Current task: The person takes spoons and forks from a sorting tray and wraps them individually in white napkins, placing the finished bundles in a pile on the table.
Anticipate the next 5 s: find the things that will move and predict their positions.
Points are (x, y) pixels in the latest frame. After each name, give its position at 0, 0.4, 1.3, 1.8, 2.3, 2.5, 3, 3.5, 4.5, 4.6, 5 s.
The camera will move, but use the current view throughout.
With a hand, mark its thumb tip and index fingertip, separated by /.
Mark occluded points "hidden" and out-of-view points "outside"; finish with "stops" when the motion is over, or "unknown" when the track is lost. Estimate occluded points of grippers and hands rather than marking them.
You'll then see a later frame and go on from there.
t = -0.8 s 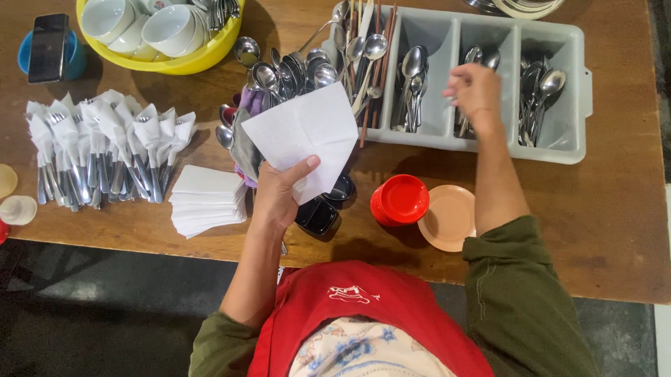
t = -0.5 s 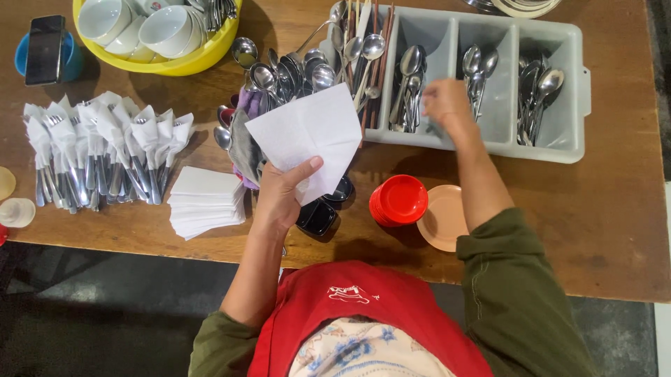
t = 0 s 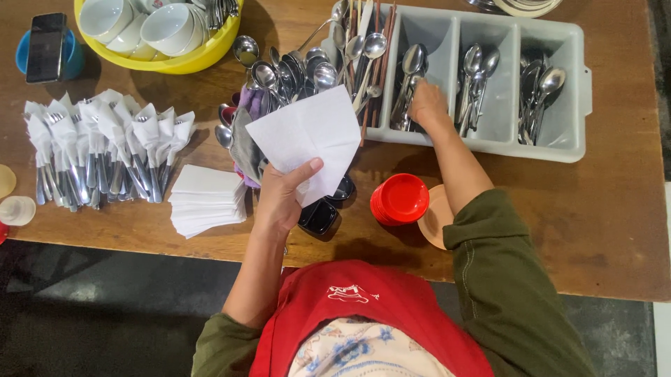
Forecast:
white paper napkin: (307, 138) (303, 137) (294, 135) (274, 133) (282, 132) (278, 134) (181, 201) (139, 264) outside outside outside
metal fork: hidden (436, 96) (459, 49) (376, 122) (584, 103) (565, 93) hidden hidden outside outside outside
left hand: (317, 163)/(310, 143) (314, 163)/(307, 141) (306, 161)/(298, 138) (289, 161)/(282, 143) (298, 160)/(285, 136) (295, 161)/(283, 138) (201, 221)/(187, 208) (156, 291)/(149, 279) outside outside outside
right hand: (416, 107)/(421, 92) (435, 99)/(444, 80) (451, 78)/(455, 67) (404, 128)/(401, 120) (564, 116)/(567, 115) (553, 109)/(552, 110) unknown

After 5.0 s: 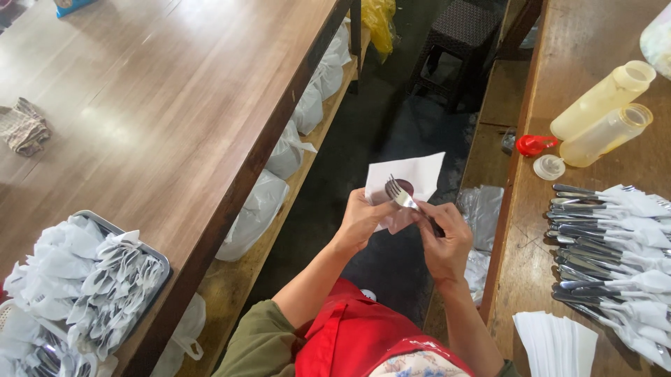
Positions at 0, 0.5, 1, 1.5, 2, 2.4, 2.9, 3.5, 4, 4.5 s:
white paper napkin: (404, 185) (413, 202) (402, 208) (392, 211) (396, 210) (396, 204) (399, 197) (392, 202) (386, 198) (374, 192)
metal fork: (417, 210) (445, 219) (429, 232) (413, 231) (422, 233) (428, 225) (423, 221) (414, 224) (415, 219) (387, 219)
metal spoon: (408, 197) (408, 214) (394, 220) (385, 221) (390, 222) (397, 216) (389, 208) (380, 210) (374, 206) (363, 204)
left hand: (400, 202)/(403, 193) (402, 215)/(405, 206) (388, 225)/(391, 214) (380, 224)/(383, 214) (382, 229)/(384, 216) (360, 203)/(381, 210) (385, 221)/(390, 209) (383, 209)/(387, 204) (371, 199)/(384, 199) (359, 198)/(373, 197)
right hand: (419, 214)/(423, 202) (414, 239)/(418, 222) (402, 241)/(403, 236) (396, 242)/(394, 232) (403, 242)/(402, 237) (408, 236)/(408, 232) (404, 235)/(403, 230) (398, 236)/(393, 231) (398, 227)/(398, 223) (391, 229)/(386, 212)

